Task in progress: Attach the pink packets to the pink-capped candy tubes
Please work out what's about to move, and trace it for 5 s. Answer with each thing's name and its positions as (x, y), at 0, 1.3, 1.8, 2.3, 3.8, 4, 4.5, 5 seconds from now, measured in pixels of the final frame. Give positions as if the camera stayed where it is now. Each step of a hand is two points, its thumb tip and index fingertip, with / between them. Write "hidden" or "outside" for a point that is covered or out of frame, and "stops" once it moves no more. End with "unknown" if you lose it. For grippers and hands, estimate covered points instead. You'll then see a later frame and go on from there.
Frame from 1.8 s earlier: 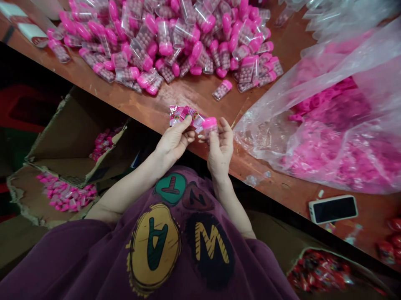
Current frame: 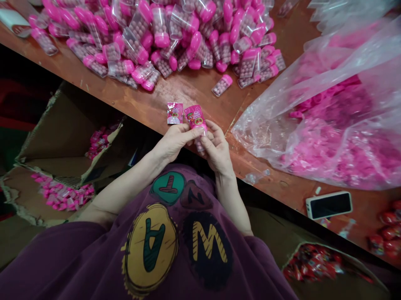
pink printed packet: (195, 118) (192, 124) (186, 129) hidden hidden hidden hidden hidden
pink-capped candy tube: (222, 85) (222, 85) (222, 85) (222, 85) (216, 132) (218, 135) (221, 135) (209, 143)
pink printed packet: (196, 120) (196, 120) (196, 120) (198, 116) (193, 131) (194, 135) (197, 137) (192, 131)
left hand: (206, 127)/(202, 133) (200, 127)/(199, 137) (198, 138)/(197, 145) (131, 129)/(136, 133) (200, 132)/(194, 140) (202, 131)/(195, 141) (199, 131)/(195, 142) (194, 124)/(193, 136)
right hand: (201, 134)/(203, 121) (191, 142)/(202, 125) (184, 144)/(188, 133) (201, 119)/(201, 121) (200, 131)/(210, 128) (203, 132)/(211, 130) (210, 131)/(213, 131) (213, 139)/(212, 139)

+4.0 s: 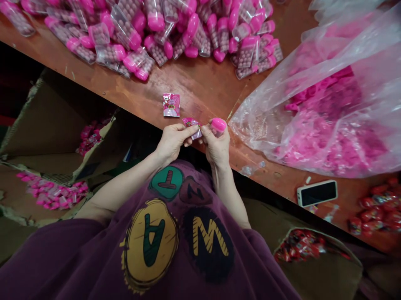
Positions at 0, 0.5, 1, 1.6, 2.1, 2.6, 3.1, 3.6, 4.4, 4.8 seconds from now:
pink-capped candy tube: (217, 127) (220, 127) (208, 135) (198, 138) (199, 141) (199, 142) (183, 133) hidden hidden hidden
pink printed packet: (192, 127) (196, 129) (191, 123) (188, 119) (192, 123) (193, 127) (175, 123) hidden hidden hidden
pink-capped candy tube: hidden hidden hidden hidden hidden hidden hidden (154, 79) (204, 79) (202, 120)
left hand: (201, 124)/(194, 133) (197, 123)/(194, 135) (193, 116)/(191, 128) (197, 118)/(193, 134) (203, 130)/(200, 138) (205, 136)/(202, 143) (187, 125)/(184, 136) (95, 127)/(98, 132) (174, 116)/(178, 110) (177, 116)/(183, 114)
right hand: (202, 124)/(209, 123) (209, 123)/(212, 123) (212, 131)/(210, 132) (202, 133)/(199, 134) (203, 136)/(204, 127) (200, 140)/(202, 130) (181, 137)/(187, 128) (158, 75)/(155, 77) (204, 71)/(203, 72) (196, 110)/(201, 113)

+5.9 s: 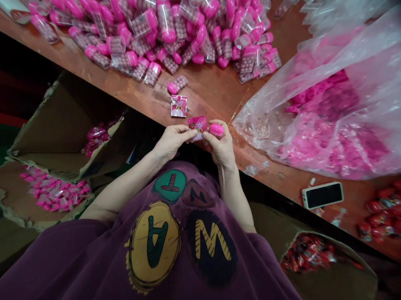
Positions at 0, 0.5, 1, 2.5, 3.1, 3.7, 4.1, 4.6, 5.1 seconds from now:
pink-capped candy tube: (216, 132) (212, 133) (212, 134) (208, 138) (207, 140) (205, 143) (205, 142) (200, 141) (196, 143)
left hand: (201, 130)/(195, 137) (201, 130)/(194, 137) (198, 132)/(194, 139) (193, 123)/(191, 133) (195, 124)/(193, 134) (206, 132)/(202, 139) (213, 135)/(209, 141) (208, 132)/(203, 139) (204, 130)/(198, 140)
right hand: (201, 131)/(210, 124) (200, 132)/(205, 126) (203, 135)/(206, 127) (204, 134)/(208, 131) (204, 138)/(211, 130) (205, 141)/(209, 132) (200, 145)/(207, 128) (202, 144)/(204, 132) (198, 145)/(203, 134)

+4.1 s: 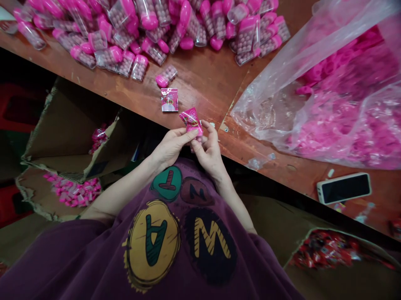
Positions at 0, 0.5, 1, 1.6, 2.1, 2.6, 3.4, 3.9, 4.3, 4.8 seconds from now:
pink-capped candy tube: (197, 137) (192, 135) (189, 138) (188, 136) hidden hidden hidden hidden hidden hidden
pink printed packet: (190, 119) (183, 118) (180, 122) (181, 126) hidden hidden hidden hidden hidden hidden
pink-capped candy tube: (166, 77) (166, 77) (166, 77) (166, 77) (166, 77) (166, 77) (166, 77) (166, 77) (168, 78) (197, 73)
pink printed packet: (169, 100) (169, 100) (169, 100) (169, 100) (170, 101) (170, 98) (170, 102) (165, 112) (150, 112) (151, 116)
left hand: (202, 129)/(201, 135) (197, 125)/(195, 134) (194, 123)/(191, 135) (193, 134)/(191, 145) (93, 126)/(106, 127) (172, 110)/(177, 107) (175, 108)/(172, 117) (166, 106)/(169, 114) (147, 104)/(148, 116) (148, 108)/(149, 120)
right hand: (191, 140)/(199, 122) (192, 139)/(197, 125) (190, 140)/(196, 128) (193, 131)/(193, 125) (171, 98)/(173, 99) (175, 94)/(179, 104) (169, 100)/(177, 110) (161, 102)/(172, 112) (160, 63)/(174, 65) (191, 57)/(202, 57)

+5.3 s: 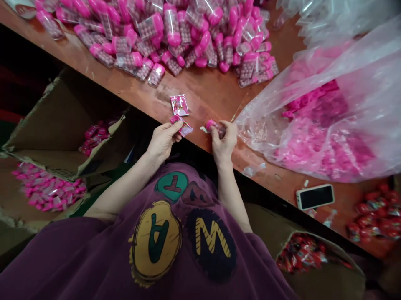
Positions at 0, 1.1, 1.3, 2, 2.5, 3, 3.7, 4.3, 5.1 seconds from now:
pink-capped candy tube: (215, 127) (209, 146) (210, 144) (205, 147) (205, 146) (203, 143) (203, 146) (194, 143) (177, 135)
pink printed packet: (181, 126) (201, 134) (201, 134) (199, 130) (203, 129) (200, 126) (202, 130) (189, 130) (170, 127)
left hand: (184, 119)/(180, 129) (204, 124)/(198, 133) (205, 125)/(199, 135) (206, 128)/(199, 138) (210, 131)/(206, 140) (210, 129)/(204, 139) (211, 137)/(206, 144) (200, 135)/(196, 143) (179, 129)/(182, 135)
right hand: (212, 126)/(218, 122) (209, 143)/(213, 135) (207, 143)/(215, 138) (208, 146)/(213, 140) (203, 147)/(212, 138) (205, 147)/(210, 137) (207, 146)/(209, 139) (197, 145)/(200, 136) (177, 139)/(183, 129)

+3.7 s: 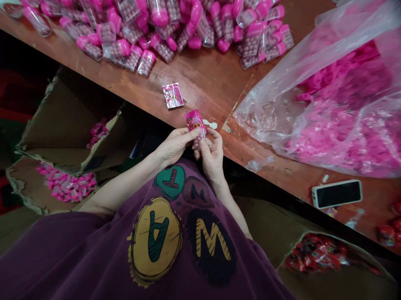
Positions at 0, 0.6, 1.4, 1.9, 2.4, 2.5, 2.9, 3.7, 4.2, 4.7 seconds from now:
pink-capped candy tube: (199, 138) (188, 136) (168, 128) (125, 114) hidden hidden hidden hidden hidden hidden
pink printed packet: (194, 121) (181, 122) (163, 121) (117, 109) hidden hidden hidden hidden hidden hidden
pink-capped candy tube: (146, 62) (146, 62) (146, 62) (146, 62) (150, 62) (156, 58) (192, 73) (200, 113) (210, 128) (206, 133)
pink printed packet: (173, 95) (173, 95) (173, 95) (173, 95) (173, 95) (173, 95) (176, 97) (188, 119) (176, 126) (176, 126)
left hand: (204, 128)/(201, 136) (192, 126)/(189, 135) (168, 121)/(175, 127) (126, 108)/(132, 110) (140, 107)/(145, 108) (158, 108)/(163, 108) (177, 109)/(182, 98) (187, 126)/(183, 114) (178, 126)/(176, 130) (179, 124)/(176, 130)
right hand: (201, 138)/(206, 131) (190, 138)/(195, 128) (168, 132)/(177, 121) (137, 120)/(141, 110) (139, 59)/(151, 54) (146, 56)/(155, 50) (187, 66)/(195, 60) (189, 115)/(198, 102) (204, 125)/(205, 119) (206, 126)/(200, 121)

